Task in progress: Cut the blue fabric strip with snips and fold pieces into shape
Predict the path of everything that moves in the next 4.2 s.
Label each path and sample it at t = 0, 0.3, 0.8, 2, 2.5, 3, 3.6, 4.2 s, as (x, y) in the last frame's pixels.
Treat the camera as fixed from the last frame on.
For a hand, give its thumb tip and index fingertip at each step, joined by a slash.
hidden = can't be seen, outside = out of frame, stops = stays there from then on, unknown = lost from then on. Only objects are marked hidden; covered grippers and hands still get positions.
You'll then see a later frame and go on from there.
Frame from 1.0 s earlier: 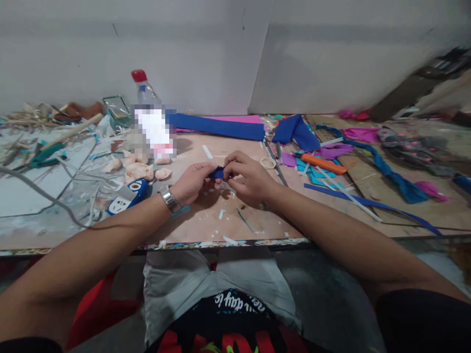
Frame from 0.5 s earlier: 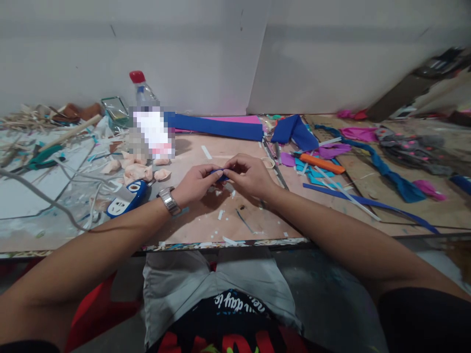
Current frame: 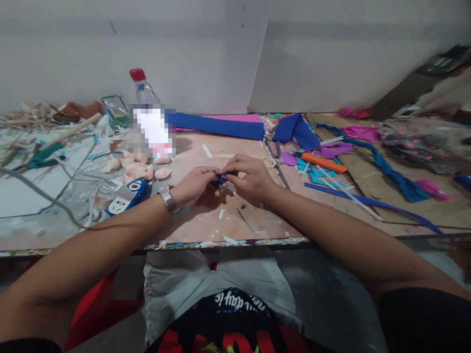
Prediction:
small folded blue fabric piece: (219, 179) (218, 181) (220, 179) (212, 173) (213, 172) (214, 171) (214, 172) (217, 174)
left hand: (221, 179)/(226, 179) (219, 175)/(224, 182) (224, 175)/(227, 176) (224, 174)/(222, 174) (224, 172)/(221, 172) (222, 170)/(221, 170) (224, 168)/(220, 168) (225, 172)/(222, 170)
right hand: (224, 174)/(219, 173) (225, 175)/(218, 176) (228, 172)/(221, 172) (221, 178)/(224, 176) (222, 177)/(222, 175) (221, 177)/(224, 175) (223, 174)/(223, 172) (224, 174)/(229, 171)

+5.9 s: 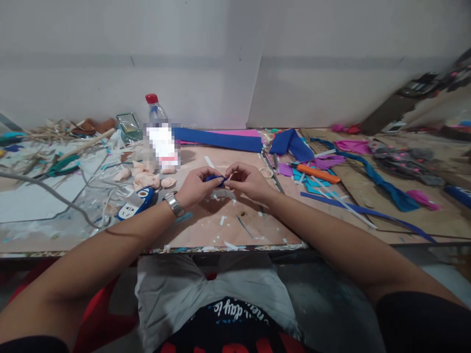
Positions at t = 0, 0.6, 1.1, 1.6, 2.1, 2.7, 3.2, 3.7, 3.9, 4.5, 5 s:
small folded blue fabric piece: (215, 178) (215, 180) (215, 180) (216, 179) (215, 177) (217, 179) (216, 178) (217, 181) (218, 180) (218, 173) (224, 178)
right hand: (223, 185)/(227, 177) (225, 183)/(227, 180) (224, 187)/(218, 182) (224, 181)/(222, 180) (224, 179)/(222, 177) (225, 179)/(228, 181) (223, 181)/(225, 178) (224, 180)/(228, 179) (225, 181)/(229, 180) (221, 185)/(226, 183) (219, 190)/(220, 176)

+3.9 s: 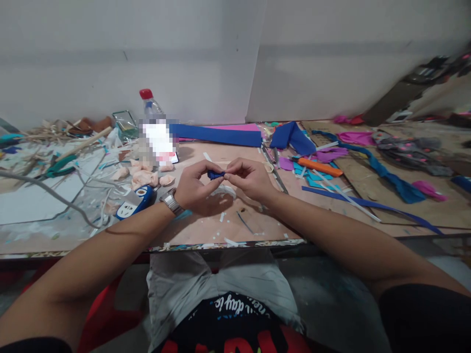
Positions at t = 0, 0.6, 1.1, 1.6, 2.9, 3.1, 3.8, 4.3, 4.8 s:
small folded blue fabric piece: (216, 176) (216, 168) (223, 174) (226, 173) (232, 167) stops
left hand: (224, 178)/(221, 173) (227, 177)/(221, 166) (228, 183)/(223, 181) (226, 180)/(220, 186) (220, 168)/(218, 171) (218, 167)/(217, 171) (224, 172)/(222, 172) stops
right hand: (223, 176)/(228, 175) (219, 180)/(225, 179) (217, 185)/(218, 171) (220, 182)/(221, 169) (224, 175)/(229, 165) stops

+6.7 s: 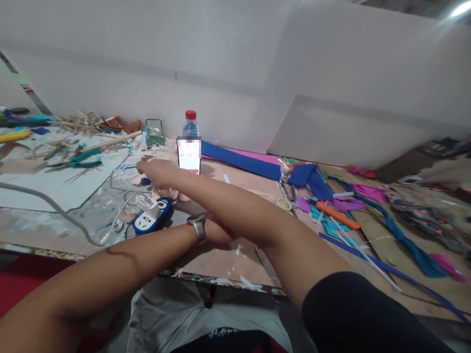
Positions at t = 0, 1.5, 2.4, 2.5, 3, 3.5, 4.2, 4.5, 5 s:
wide blue fabric strip: (241, 162) (257, 194) (253, 215) (254, 215) (265, 213) (255, 232) (251, 235) (261, 231) (256, 219)
left hand: (242, 230)/(251, 224) (240, 188)/(239, 192) (251, 206)/(247, 211) (250, 205)/(248, 205) (238, 195)/(232, 182) (237, 191)/(240, 192) (238, 201)/(252, 201) (246, 199)/(251, 199) (239, 183)/(229, 170)
right hand: (155, 181)/(143, 173) (261, 200)/(257, 195) (241, 217)/(248, 213) (244, 214)/(249, 212) (271, 195)/(276, 194) (241, 250)/(237, 241) (267, 195)/(250, 209) (276, 178)/(269, 173) (262, 162)/(268, 153)

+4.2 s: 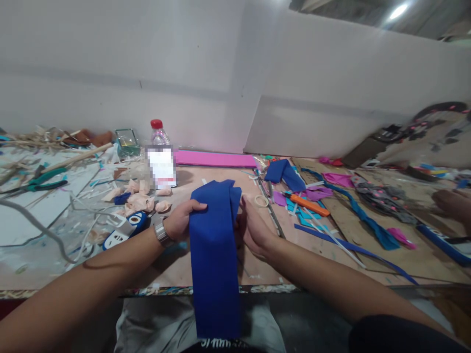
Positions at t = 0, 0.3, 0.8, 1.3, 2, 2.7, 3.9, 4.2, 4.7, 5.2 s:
wide blue fabric strip: (215, 240) (218, 237) (217, 224) (209, 216) (218, 207) stops
pink-handled snips: (260, 180) hidden hidden hidden hidden (259, 183) (244, 305) (244, 298) (245, 290) (245, 296)
left hand: (209, 206)/(225, 203) (217, 202)/(224, 201) (211, 187)/(202, 174) (205, 194)/(201, 180) (207, 196)/(202, 182) (210, 206)/(207, 189) (215, 208)/(208, 188) (215, 209)/(209, 188) (214, 212)/(212, 193) (214, 212)/(212, 193)
right hand: (240, 195)/(226, 211) (244, 178)/(239, 174) (233, 163)/(238, 154) (225, 182)/(227, 170) (226, 180)/(226, 174) (262, 189)/(263, 190) (243, 300)/(228, 293) (244, 280)/(229, 281) (245, 272)/(231, 283) (242, 281)/(234, 295)

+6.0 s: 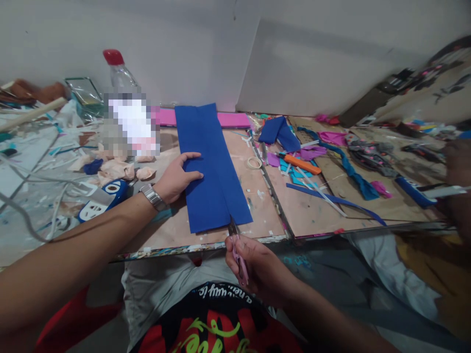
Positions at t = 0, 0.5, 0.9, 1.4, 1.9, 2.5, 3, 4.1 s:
right hand: (233, 236)/(227, 249) (231, 237)/(228, 250) (234, 233)/(225, 246) (234, 231)/(225, 243) (232, 233)/(228, 246) (234, 230)/(226, 242) (237, 230)/(227, 241) (243, 232)/(231, 242)

